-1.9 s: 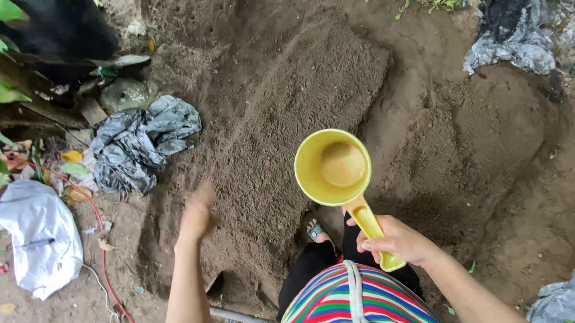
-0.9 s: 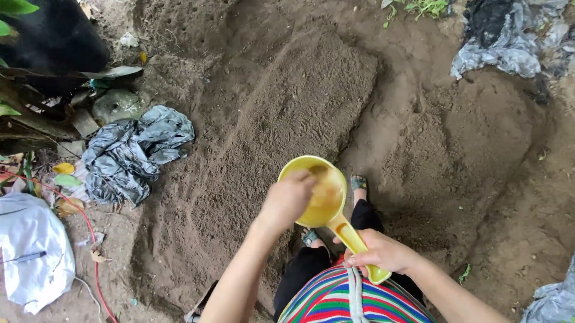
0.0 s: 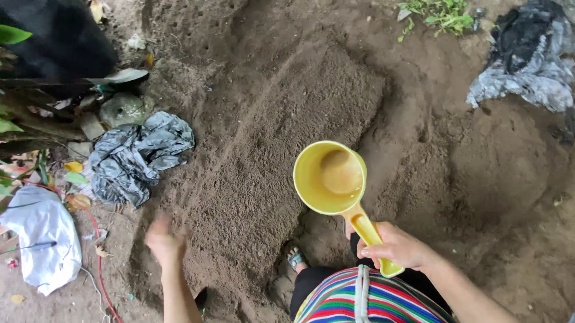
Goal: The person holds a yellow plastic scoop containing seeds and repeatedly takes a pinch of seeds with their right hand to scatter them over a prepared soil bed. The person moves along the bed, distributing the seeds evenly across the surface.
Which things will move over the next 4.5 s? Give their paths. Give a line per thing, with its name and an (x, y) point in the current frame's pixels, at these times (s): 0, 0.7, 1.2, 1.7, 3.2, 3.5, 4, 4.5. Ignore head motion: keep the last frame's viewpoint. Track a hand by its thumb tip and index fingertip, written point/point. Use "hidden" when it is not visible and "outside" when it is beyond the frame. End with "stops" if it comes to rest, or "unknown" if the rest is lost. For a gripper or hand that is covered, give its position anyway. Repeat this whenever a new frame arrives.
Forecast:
yellow plastic scoop: (336, 189) (326, 183) (319, 168) (309, 174) (307, 169) (308, 169) (302, 176) (309, 169)
left hand: (182, 222)/(172, 210) (305, 186)/(309, 164) (100, 295)/(97, 292) (169, 263)/(166, 258) (133, 227)/(114, 229) (167, 266)/(145, 269) (293, 171)/(295, 166) (214, 197)/(206, 187)
right hand: (362, 253)/(349, 238) (361, 234)/(343, 220) (361, 218)/(345, 206) (353, 220)/(340, 215) (348, 217)/(336, 213) (349, 218)/(337, 211) (337, 224)/(334, 220) (347, 217)/(337, 214)

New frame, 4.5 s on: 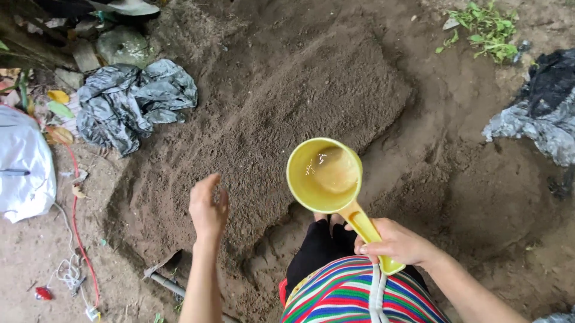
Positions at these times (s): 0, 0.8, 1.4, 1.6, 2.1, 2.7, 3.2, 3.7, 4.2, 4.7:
yellow plastic scoop: (331, 188) (332, 185) (334, 185) (337, 179) (349, 169) (380, 130) (426, 87) (420, 86) (418, 89) (426, 85)
left hand: (223, 189)/(217, 176) (200, 246)/(182, 235) (311, 170)/(324, 152) (237, 147)/(229, 127) (204, 173)/(194, 152) (366, 125)/(368, 127) (290, 105)/(278, 91) (280, 144)/(249, 147) (393, 95)/(393, 90) (300, 79)/(287, 33)
right hand: (360, 250)/(349, 241) (364, 247)/(349, 233) (354, 248)/(352, 244) (361, 244)/(348, 229) (368, 234)/(355, 215) (416, 184)/(393, 173) (485, 128)/(454, 124) (486, 122)/(454, 122) (474, 132)/(470, 135) (478, 132)/(475, 137)

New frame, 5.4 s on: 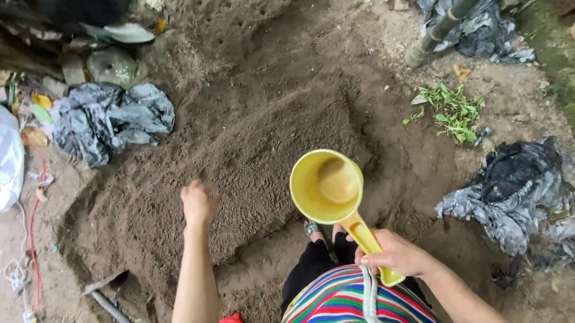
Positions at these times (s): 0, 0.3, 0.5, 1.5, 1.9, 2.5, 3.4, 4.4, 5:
yellow plastic scoop: (333, 198) (336, 200) (337, 201) (340, 202) (338, 205) (349, 201) (337, 193) (427, 120) (413, 133)
left hand: (220, 198)/(217, 193) (299, 187)/(298, 180) (333, 192)/(330, 193) (188, 192)/(173, 181) (324, 200)/(331, 194) (191, 146)/(202, 151) (297, 185)/(301, 184) (238, 173)/(234, 172) (351, 146)/(344, 129)
right hand: (363, 261)/(347, 244) (361, 262)/(358, 263) (362, 263)/(360, 265) (368, 265)/(354, 251) (360, 270)/(357, 270) (365, 267)/(354, 246) (360, 255)/(347, 239) (478, 167)/(452, 159) (469, 176)/(444, 172)

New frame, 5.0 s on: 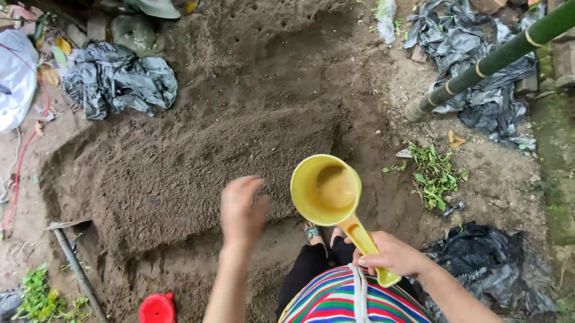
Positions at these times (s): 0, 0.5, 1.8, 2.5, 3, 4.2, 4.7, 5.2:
yellow plastic scoop: (332, 201) (333, 204) (339, 210) (346, 206) (344, 211) (340, 211) (329, 209) (347, 179)
left hand: (266, 196)/(261, 180) (302, 190)/(306, 177) (334, 201)/(334, 199) (216, 164)/(216, 156) (241, 207)/(237, 181) (226, 183)/(220, 167) (278, 192)/(279, 175) (296, 158)/(303, 143)
right hand: (360, 261)/(346, 247) (353, 265)/(341, 249) (360, 274)/(356, 275) (366, 271)/(362, 275) (365, 279)/(352, 264) (353, 280)/(343, 260) (344, 274)/(336, 261) (372, 238)/(364, 230)

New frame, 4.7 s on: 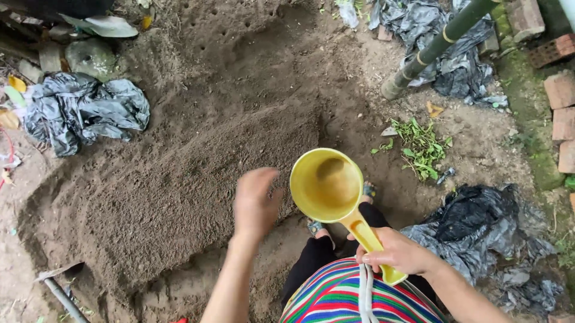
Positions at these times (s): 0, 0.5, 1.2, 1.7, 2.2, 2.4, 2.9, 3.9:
yellow plastic scoop: (333, 197) (346, 164) (397, 97) (394, 92) (370, 77) (360, 61) (341, 19) (327, 14)
left hand: (280, 190)/(278, 172) (292, 151)/(297, 134) (247, 177)/(236, 168) (301, 139)/(291, 127) (349, 75)/(350, 75) (263, 94)/(259, 94) (244, 172)/(234, 172) outside
right hand: (362, 259)/(350, 247) (382, 217)/(372, 211) (446, 138)/(424, 136) (449, 127)/(444, 135) (423, 100)/(415, 109) (419, 76)/(399, 85) (400, 28)/(381, 41) (386, 4)/(382, 12)

